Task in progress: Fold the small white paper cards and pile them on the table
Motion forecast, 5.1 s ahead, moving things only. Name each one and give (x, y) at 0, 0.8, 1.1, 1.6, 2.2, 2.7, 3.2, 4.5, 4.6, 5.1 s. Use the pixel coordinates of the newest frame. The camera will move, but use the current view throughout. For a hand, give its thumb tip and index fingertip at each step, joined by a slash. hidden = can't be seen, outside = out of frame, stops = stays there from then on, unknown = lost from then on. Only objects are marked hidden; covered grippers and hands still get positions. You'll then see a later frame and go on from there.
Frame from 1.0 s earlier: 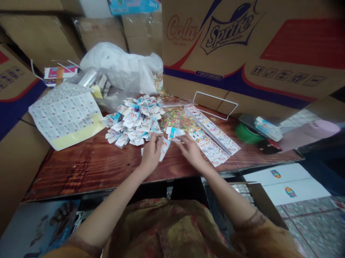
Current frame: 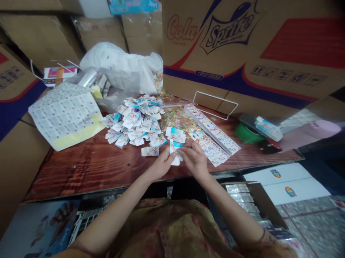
small white and blue card: (175, 150) (174, 158) (173, 160) (173, 159) (172, 165) (172, 166) (174, 170) (179, 171) (180, 168) (178, 171)
left hand: (177, 152)/(180, 148) (177, 160)/(180, 165) (175, 164)/(176, 171) (176, 166)/(178, 163) (185, 171)/(178, 169) (182, 171)/(177, 166) (184, 174)/(179, 172) (190, 181)/(180, 177) (190, 178)/(181, 174) (177, 159)/(178, 160)
right hand: (180, 151)/(178, 150) (178, 158)/(174, 147) (177, 162)/(171, 154) (179, 159)/(175, 163) (182, 160)/(183, 154) (179, 164)/(180, 157) (180, 167)/(177, 156) (185, 164)/(184, 161) (185, 164)/(184, 156) (183, 162)/(182, 158)

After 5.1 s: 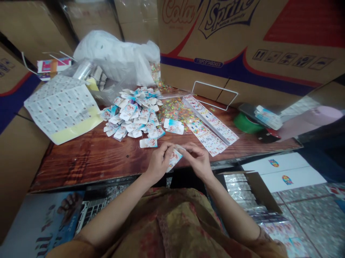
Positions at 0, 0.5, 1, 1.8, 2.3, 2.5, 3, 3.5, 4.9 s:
small white and blue card: (174, 126) (174, 126) (174, 126) (171, 125) (174, 131) (173, 141) (170, 139) (171, 148) (174, 157)
left hand: (173, 149)/(175, 149) (172, 150)/(172, 150) (171, 149)/(171, 150) (132, 86)/(133, 74) (174, 130)/(173, 133) (176, 139)/(176, 140) (175, 146)/(178, 145) (185, 157)/(178, 154) (170, 146)/(171, 146)
right hand: (180, 151)/(179, 148) (179, 153)/(179, 150) (180, 153)/(176, 151) (176, 130)/(176, 125) (180, 131)/(180, 128) (177, 135)/(176, 127) (175, 142)/(169, 145) (177, 144)/(178, 137) (178, 147)/(176, 147)

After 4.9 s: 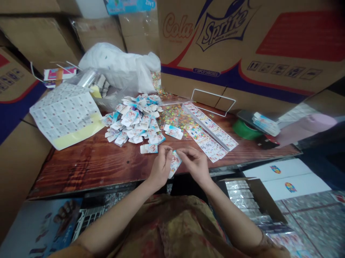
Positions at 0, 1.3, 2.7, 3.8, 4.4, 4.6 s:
small white and blue card: (174, 131) (175, 133) (173, 151) (173, 158) (173, 162) (174, 162)
left hand: (171, 152)/(171, 152) (166, 133)/(165, 130) (175, 157)/(169, 150) (181, 157)/(174, 150) (170, 152)/(170, 151) (170, 152)/(171, 151)
right hand: (178, 153)/(176, 153) (179, 131)/(180, 133) (174, 151)/(174, 155) (177, 152)/(178, 151) (176, 156)/(174, 152) (177, 154)/(175, 152)

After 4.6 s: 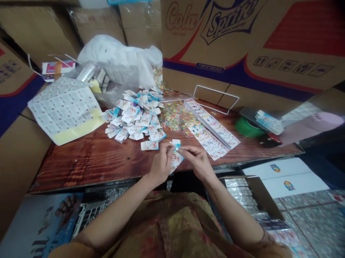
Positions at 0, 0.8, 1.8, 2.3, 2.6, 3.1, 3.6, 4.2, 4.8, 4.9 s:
small white and blue card: (175, 145) (172, 150) (172, 151) (175, 152) (171, 154) (174, 155) (172, 159) (175, 161) (174, 163) (174, 164)
left hand: (171, 150)/(172, 148) (143, 94)/(142, 85) (172, 151)/(169, 152) (175, 152)/(172, 152) (179, 161)/(173, 162) (186, 163)/(179, 156) (167, 148)/(169, 148) (171, 151)/(171, 153) stops
right hand: (179, 151)/(177, 149) (171, 151)/(172, 145) (174, 145)/(175, 149) (175, 147)/(177, 151) (174, 153)/(176, 158) (176, 153)/(178, 149) (178, 155)/(175, 151) (180, 155)/(179, 154) (179, 161)/(174, 156) (177, 164)/(174, 155)

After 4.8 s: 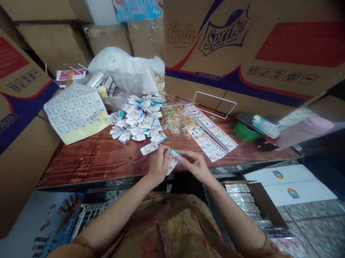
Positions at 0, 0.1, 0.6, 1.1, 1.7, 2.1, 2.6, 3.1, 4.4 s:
small white and blue card: (173, 161) (173, 162) (166, 139) (160, 108) hidden hidden hidden hidden hidden
left hand: (169, 150)/(170, 153) (168, 151)/(169, 153) (146, 149)/(147, 149) (120, 141)/(119, 139) (125, 121)/(128, 121) (116, 113)/(117, 111) (132, 124)/(135, 121) (126, 122)/(128, 118) (143, 112)/(141, 106)
right hand: (178, 159)/(173, 154) (176, 162)/(173, 153) (170, 133)/(169, 131) (157, 107)/(159, 104) (152, 117)/(152, 116) (152, 119)/(152, 117) (153, 120)/(154, 117) (155, 118)/(155, 115) (160, 120)/(158, 117)

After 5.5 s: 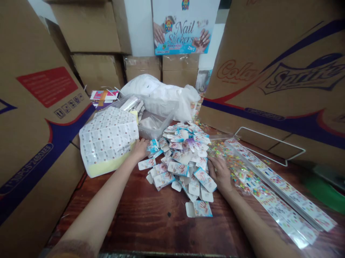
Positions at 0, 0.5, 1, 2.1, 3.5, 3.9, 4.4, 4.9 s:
pile of folded white cards: (183, 159) (184, 159) (187, 160) (190, 165) stops
stack of flat blue and white cards: (153, 148) (153, 148) (152, 147) (189, 226) (271, 241) (274, 242) (260, 238) (254, 237)
white and yellow sticker sheet: (109, 140) (111, 141) (111, 142) (121, 145) stops
left hand: (148, 152)/(149, 144) (153, 155)/(150, 145) (153, 154)/(149, 149) (187, 219)/(189, 215) (272, 247)/(244, 217) (267, 243)/(249, 220) (254, 241)/(236, 214) (241, 237)/(228, 214)
right hand: (208, 163)/(205, 157) (209, 163)/(206, 157) (211, 163)/(206, 157) (198, 191)/(204, 166) (261, 237)/(248, 196) (267, 233)/(251, 198) (255, 236)/(245, 199) (252, 237)/(238, 198)

